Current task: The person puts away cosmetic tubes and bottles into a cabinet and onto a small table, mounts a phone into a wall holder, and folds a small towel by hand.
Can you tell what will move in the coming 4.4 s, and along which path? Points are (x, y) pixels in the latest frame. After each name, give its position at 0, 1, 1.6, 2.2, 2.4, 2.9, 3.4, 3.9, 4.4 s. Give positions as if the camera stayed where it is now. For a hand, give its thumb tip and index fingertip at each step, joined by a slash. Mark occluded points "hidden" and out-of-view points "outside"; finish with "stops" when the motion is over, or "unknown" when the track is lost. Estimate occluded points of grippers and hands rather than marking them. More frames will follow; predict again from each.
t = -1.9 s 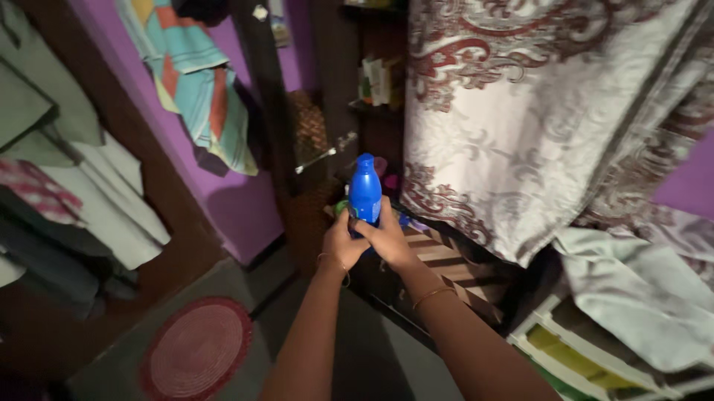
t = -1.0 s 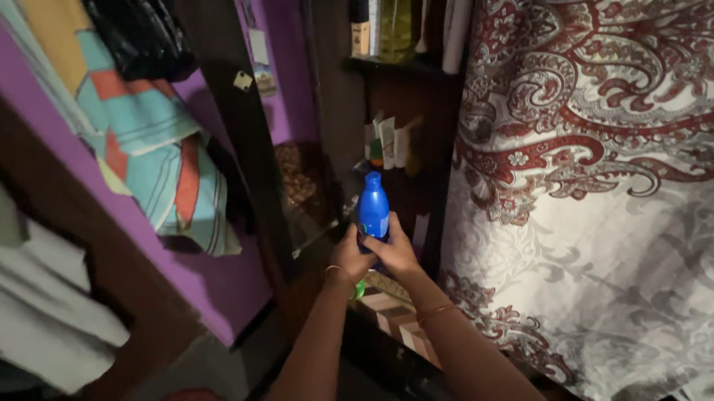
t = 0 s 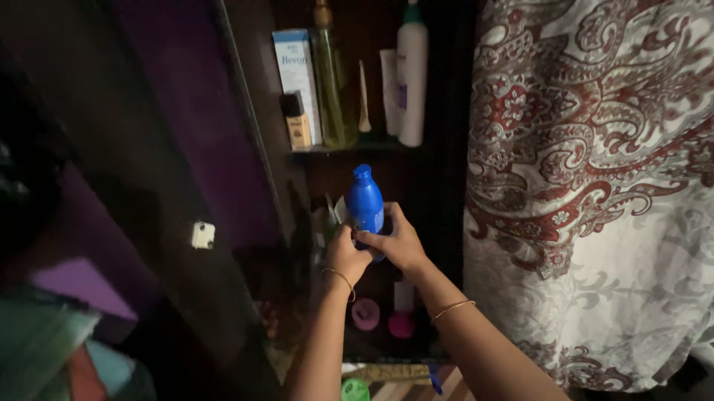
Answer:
blue plastic bottle: (366, 207) (357, 75) (358, 78) (367, 92) (367, 92) (367, 92) hidden hidden hidden
left hand: (378, 247)/(359, 218) (352, 115)/(343, 98) (354, 129)/(348, 111) (365, 162)/(360, 149) (383, 206)/(381, 205) (511, 363)/(505, 354) outside outside outside
right hand: (358, 236)/(376, 212) (347, 107)/(377, 84) (364, 122)/(366, 114) (368, 160)/(370, 152) (388, 204)/(388, 198) (502, 382)/(497, 377) outside outside outside

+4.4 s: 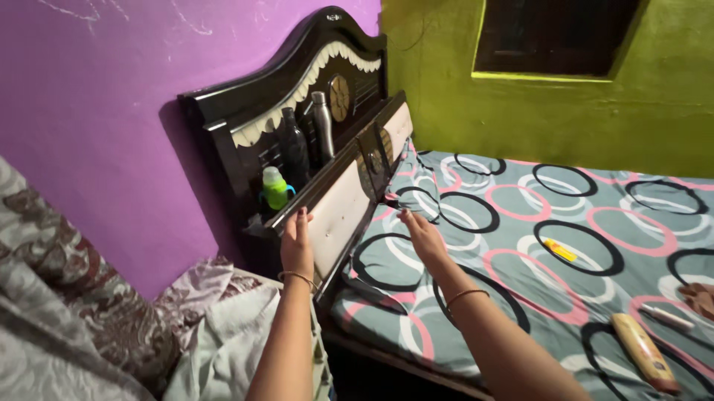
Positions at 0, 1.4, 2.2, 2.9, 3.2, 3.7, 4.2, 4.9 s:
green baby sippy cup with clear cap: (274, 189) (274, 189) (305, 180) (309, 178) (313, 173) (327, 163) (359, 174) (434, 215)
left hand: (301, 214)/(306, 212) (334, 137)/(335, 145) (325, 162)/(301, 151) (322, 166)/(308, 151) (324, 163)/(314, 146) (338, 155)/(327, 135) (371, 171)/(355, 150) (442, 217)/(428, 190)
right hand: (404, 214)/(398, 217) (380, 134)/(371, 143) (325, 154)/(322, 141) (320, 163)/(319, 147) (325, 157)/(323, 142) (338, 151)/(338, 132) (361, 172)/(367, 151) (428, 212)/(442, 194)

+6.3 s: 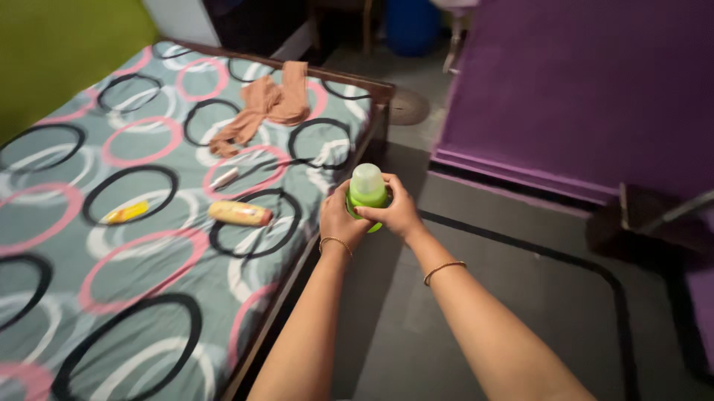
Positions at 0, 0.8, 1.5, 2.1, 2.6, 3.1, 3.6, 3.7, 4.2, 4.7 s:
green baby sippy cup with clear cap: (367, 193) (643, 224) outside outside outside outside outside outside outside (704, 291)
left hand: (376, 212)/(351, 179) (625, 253)/(630, 203) outside outside outside outside outside outside outside (687, 297)/(700, 269)
right hand: (358, 211)/(373, 177) (623, 235)/(666, 218) outside outside outside outside outside outside outside (688, 291)/outside

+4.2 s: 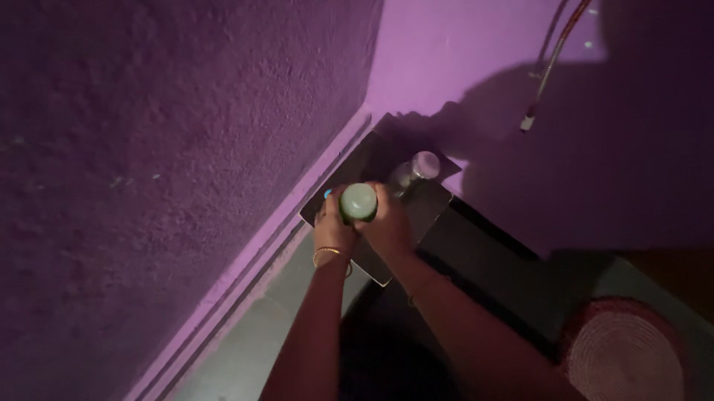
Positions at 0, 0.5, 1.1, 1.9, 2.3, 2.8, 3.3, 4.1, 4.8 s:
green baby sippy cup with clear cap: (358, 204) (327, 189) (320, 192) (320, 192) (320, 192) (320, 192) (320, 192) hidden hidden
left hand: (356, 225)/(343, 190) (327, 205)/(309, 175) (316, 195)/(290, 171) (302, 136)/(283, 98) (283, 138)/(253, 104) (138, 168)/(78, 129) outside unknown
right hand: (353, 218)/(367, 187) (323, 203)/(337, 173) (316, 202)/(333, 169) (324, 99)/(347, 88) (326, 92)/(347, 81) (243, 82)/(258, 75) outside outside unknown

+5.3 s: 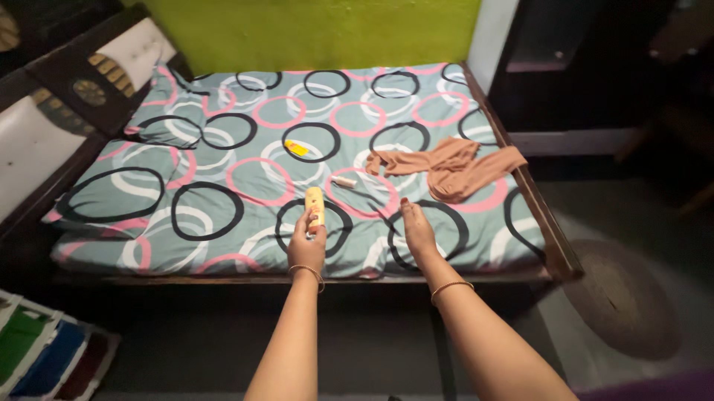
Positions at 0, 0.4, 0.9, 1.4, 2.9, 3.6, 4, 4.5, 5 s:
pale yellow bottle with red cap: (315, 208) (315, 208) (315, 208) (315, 208) (279, 233) (250, 187) (201, 178) (136, 225) outside
left hand: (319, 224)/(309, 209) (313, 208)/(295, 194) (282, 194)/(267, 181) (265, 187)/(254, 177) (260, 214)/(261, 217) (246, 183)/(239, 166) (173, 162)/(185, 161) (135, 223)/(113, 216) outside
right hand: (405, 201)/(401, 208) (377, 174)/(371, 189) (333, 158)/(329, 165) (310, 165)/(308, 171) (265, 217)/(280, 193) (246, 163)/(241, 173) (193, 158)/(186, 168) (113, 208)/(112, 219) outside

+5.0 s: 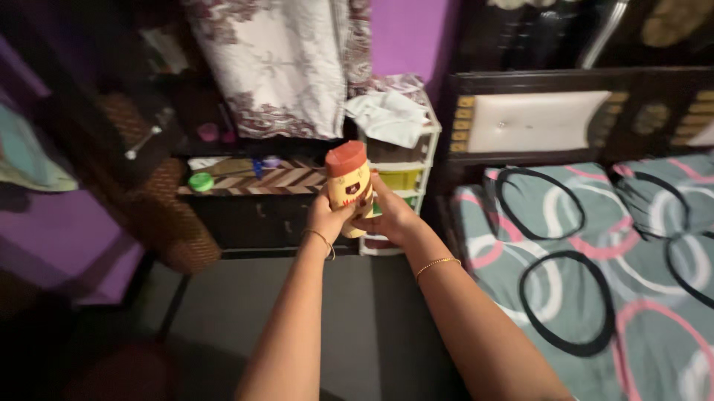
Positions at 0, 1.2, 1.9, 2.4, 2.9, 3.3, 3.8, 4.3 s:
pale yellow bottle with red cap: (350, 187) (169, 78) (107, 26) (116, 3) outside outside outside (160, 3)
left hand: (356, 204)/(348, 187) (168, 63)/(166, 63) (102, 8)/(93, 4) outside outside/(135, 4) outside (139, 3)/(150, 8) (148, 34)/(155, 40)
right hand: (376, 175)/(358, 177) (148, 81)/(156, 50) (97, 36)/(117, 26) (112, 7)/(126, 10) outside/(150, 0) outside (146, 2)/outside (153, 26)/(174, 26)

